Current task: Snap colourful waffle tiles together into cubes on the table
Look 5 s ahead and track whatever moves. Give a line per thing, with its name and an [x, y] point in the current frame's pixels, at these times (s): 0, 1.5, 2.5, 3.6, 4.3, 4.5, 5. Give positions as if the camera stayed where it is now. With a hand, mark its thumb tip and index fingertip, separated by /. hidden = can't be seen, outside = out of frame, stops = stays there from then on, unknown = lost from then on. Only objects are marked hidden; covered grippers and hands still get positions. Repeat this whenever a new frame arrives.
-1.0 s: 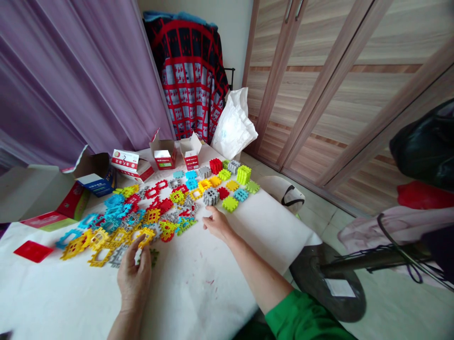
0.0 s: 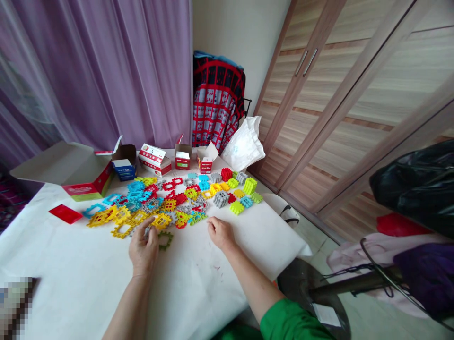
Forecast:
grey waffle tile: hidden hidden [170, 220] [179, 221] [173, 218] [176, 219] [178, 219]
right hand: [211, 224]/[207, 223] [185, 217]/[181, 218] [181, 217]/[178, 211] [182, 214]/[181, 209] [181, 223]/[178, 208] [184, 223]/[178, 207] [185, 226]/[179, 209]

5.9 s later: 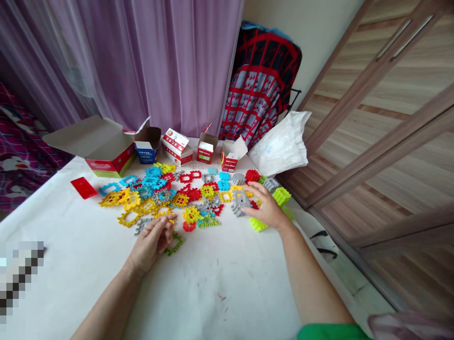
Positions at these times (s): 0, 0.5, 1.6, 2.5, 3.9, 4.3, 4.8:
right hand: [243, 208]/[241, 191] [250, 210]/[246, 195] [251, 209]/[244, 193] [250, 209]/[242, 194] [247, 211]/[237, 197] [248, 211]/[238, 190] [225, 222]/[220, 221]

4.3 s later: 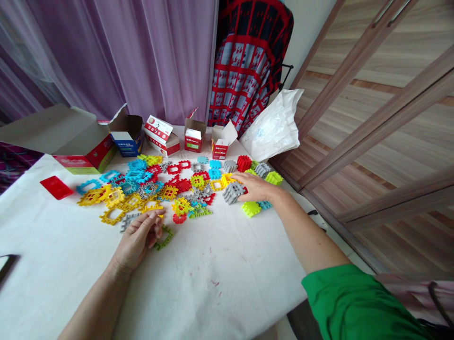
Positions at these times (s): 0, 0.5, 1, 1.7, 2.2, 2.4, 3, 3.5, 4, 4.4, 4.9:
left hand: [159, 214]/[166, 214] [149, 212]/[156, 210] [115, 208]/[120, 209] [124, 205]/[130, 206] [123, 205]/[130, 208] [123, 205]/[130, 207] [124, 205]/[130, 207] [122, 207]/[126, 209] [105, 209]/[114, 210] [95, 211]/[105, 212] [101, 209]/[114, 210]
right hand: [239, 198]/[228, 178] [215, 211]/[210, 210] [177, 237]/[169, 238] [248, 201]/[241, 199] [244, 202]/[238, 199] [243, 201]/[237, 198] [249, 202]/[245, 199] [200, 222]/[193, 219] [199, 218]/[193, 217] [179, 205]/[171, 200] [152, 196]/[149, 196]

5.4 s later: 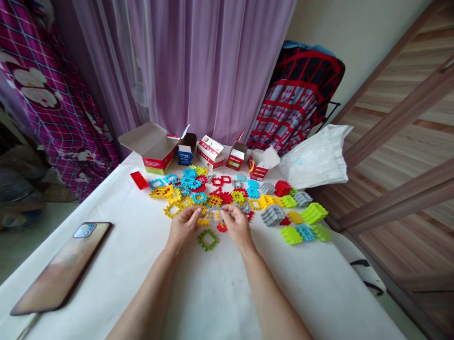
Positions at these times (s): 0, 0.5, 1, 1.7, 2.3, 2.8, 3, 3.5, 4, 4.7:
grey waffle tile: [212, 215] [221, 216] [223, 218] [250, 209] [282, 209] [278, 209] [277, 208] [278, 209] stops
left hand: [204, 208]/[204, 212] [213, 216]/[208, 223] [213, 216]/[209, 223] [209, 211]/[209, 216] [212, 212]/[212, 218] [213, 213]/[212, 217] [213, 213]/[212, 217] [214, 213]/[212, 217] [210, 211]/[209, 214] [192, 219]/[188, 212]
right hand: [220, 211]/[221, 210] [228, 215]/[227, 205] [219, 224]/[224, 208] [247, 216]/[253, 207] [280, 215]/[287, 212] [278, 215]/[285, 212] [278, 215]/[285, 212] [279, 215]/[286, 212] [280, 214]/[288, 211] [254, 222]/[250, 219]

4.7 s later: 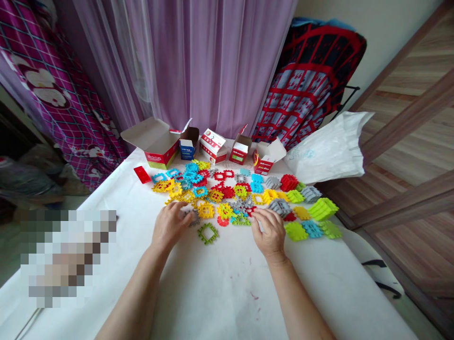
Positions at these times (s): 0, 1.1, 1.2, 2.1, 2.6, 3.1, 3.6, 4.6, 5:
grey waffle tile: [192, 216] [220, 228] [222, 227] [222, 219] [226, 217] [290, 206] [286, 204] [282, 205] [281, 205]
left hand: [192, 213]/[189, 206] [219, 219]/[216, 226] [218, 219]/[216, 226] [221, 222]/[216, 225] [224, 226]/[223, 223] [226, 226]/[224, 223] [222, 222]/[221, 218] stops
right hand: [255, 217]/[250, 214] [237, 229]/[236, 214] [229, 234]/[233, 214] [225, 229]/[229, 216] [229, 228]/[235, 213] [288, 212]/[301, 208] [284, 210]/[295, 205] [282, 210]/[292, 206] [281, 210]/[291, 206]

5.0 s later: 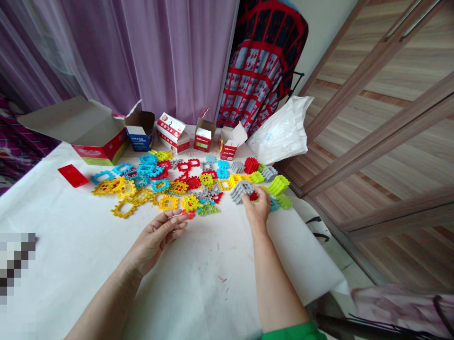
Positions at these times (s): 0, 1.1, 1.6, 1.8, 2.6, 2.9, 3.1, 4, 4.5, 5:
yellow waffle tile: [190, 202] [190, 202] [190, 202] [190, 202] [190, 202] hidden hidden hidden [182, 195] [179, 209]
left hand: [179, 218]/[180, 213] [176, 215]/[173, 209] [146, 210]/[148, 204] [144, 211]/[147, 204] [176, 232]/[171, 210] [180, 226]/[181, 206] [170, 212]/[172, 199] [159, 214]/[162, 205] [158, 217]/[157, 214] [169, 215]/[171, 213]
right hand: [244, 193]/[252, 187] [261, 192]/[258, 191] [265, 195]/[256, 192] [220, 207]/[214, 208] [217, 210]/[214, 203] [194, 216]/[187, 213] [188, 212]/[181, 208] [176, 209]/[173, 198] [189, 198]/[185, 198] [189, 202]/[184, 203]

